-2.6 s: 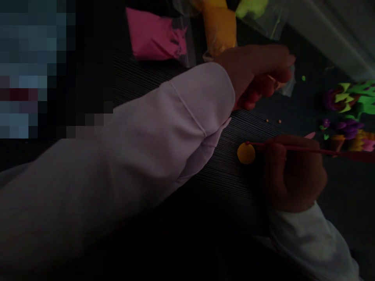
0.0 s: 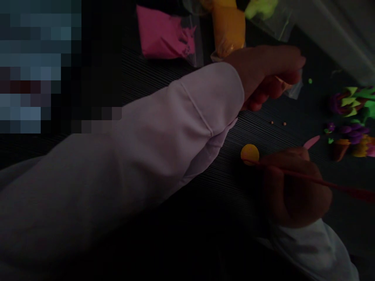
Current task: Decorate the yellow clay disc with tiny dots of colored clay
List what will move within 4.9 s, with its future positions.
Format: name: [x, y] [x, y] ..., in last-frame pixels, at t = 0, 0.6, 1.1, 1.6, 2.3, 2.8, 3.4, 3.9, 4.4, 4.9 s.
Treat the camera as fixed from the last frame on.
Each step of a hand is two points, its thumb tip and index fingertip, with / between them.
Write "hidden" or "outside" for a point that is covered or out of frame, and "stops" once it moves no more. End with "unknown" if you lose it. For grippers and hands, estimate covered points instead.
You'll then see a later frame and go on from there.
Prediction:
pink clay sculpting stick: [312, 180] [309, 185] [337, 146] [355, 120] [340, 120] [360, 95] stops
left hand: [299, 57]/[295, 79] [300, 58]/[296, 80] [300, 57]/[295, 81] [295, 77]/[291, 86] [272, 123]/[267, 118] [282, 119]/[275, 118] [312, 89]/[293, 99] [330, 103]/[294, 108] [317, 106]/[299, 109] [315, 105]/[304, 102]

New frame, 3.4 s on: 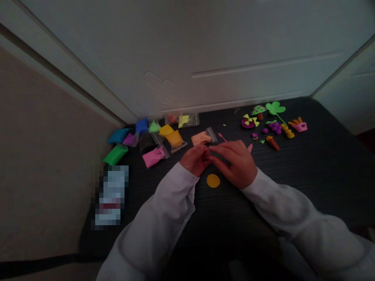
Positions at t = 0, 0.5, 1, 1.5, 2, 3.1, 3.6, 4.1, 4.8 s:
left hand: [205, 147]/[207, 150] [208, 151]/[209, 153] [211, 151]/[212, 151] [209, 151]/[211, 148] [205, 147]/[207, 149] [207, 151]/[206, 148] stops

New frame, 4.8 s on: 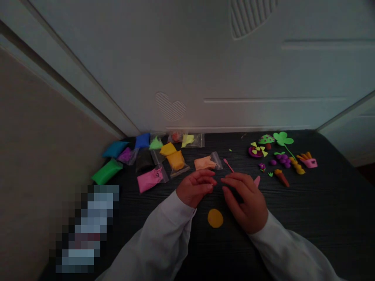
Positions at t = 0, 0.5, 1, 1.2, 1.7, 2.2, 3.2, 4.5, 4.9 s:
tiny peach clay ball: hidden [218, 184] [222, 182] [223, 180] [226, 183] hidden hidden hidden hidden
left hand: [214, 188]/[213, 175] [215, 185]/[215, 171] [215, 187]/[215, 171] [216, 188]/[215, 172] [216, 187]/[217, 171] [218, 192]/[219, 173] [220, 195]/[220, 172] [217, 186]/[215, 175] [217, 188]/[214, 176]
right hand: [227, 193]/[221, 182] [226, 194]/[220, 182] [227, 193]/[223, 182] [228, 193]/[223, 181] [229, 190]/[224, 180] [227, 196]/[221, 186] [228, 195]/[223, 190] [238, 185]/[232, 183] [238, 186]/[234, 183]

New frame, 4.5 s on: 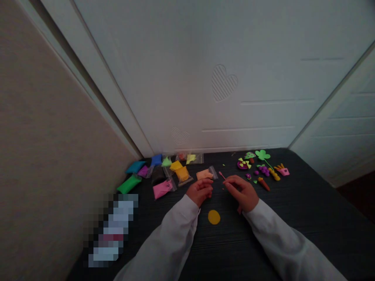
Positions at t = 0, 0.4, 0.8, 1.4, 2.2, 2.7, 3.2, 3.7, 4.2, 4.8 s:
right hand: [228, 185]/[224, 185] [228, 185]/[226, 185] [227, 185]/[226, 183] [232, 181]/[229, 183] [233, 179]/[232, 182] [228, 183]/[229, 187] [226, 182]/[226, 186] [226, 183]/[226, 185] [227, 182]/[226, 188] [227, 185]/[227, 190]

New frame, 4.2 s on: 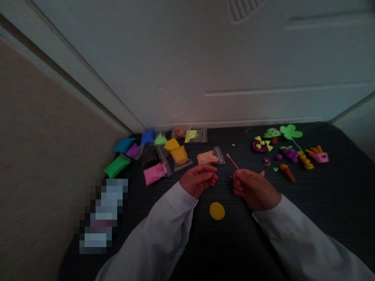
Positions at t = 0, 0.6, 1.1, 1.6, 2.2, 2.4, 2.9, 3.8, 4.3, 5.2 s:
right hand: [237, 172]/[235, 179] [237, 177]/[237, 183] [243, 173]/[242, 183] [251, 171]/[249, 177] [250, 171]/[248, 176] [251, 171]/[247, 174] [254, 167]/[253, 177] [241, 200]/[238, 203] [223, 213]/[222, 209] [229, 218]/[220, 205]

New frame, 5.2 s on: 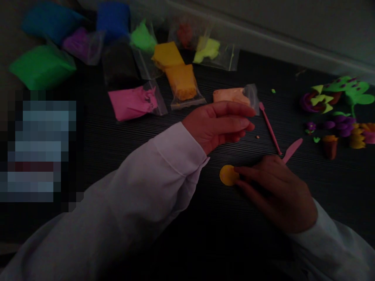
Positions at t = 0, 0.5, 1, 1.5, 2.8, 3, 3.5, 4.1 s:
pink clay sculpting stick: [271, 130] [271, 130] [271, 130] [271, 130] [271, 130] [297, 127] [307, 157] [294, 170]
left hand: [250, 123]/[258, 114] [248, 125]/[256, 115] [248, 126]/[256, 116] [248, 124]/[256, 116] [248, 122]/[255, 114] [247, 124]/[257, 114] [249, 122]/[256, 113] [245, 117]/[254, 112]
right hand: [243, 187]/[235, 171] [251, 190]/[238, 174] [249, 190]/[237, 174] [248, 191]/[236, 175] [275, 142]/[278, 137] [297, 138]/[301, 131] [299, 157]/[290, 166] [259, 175]/[253, 170]

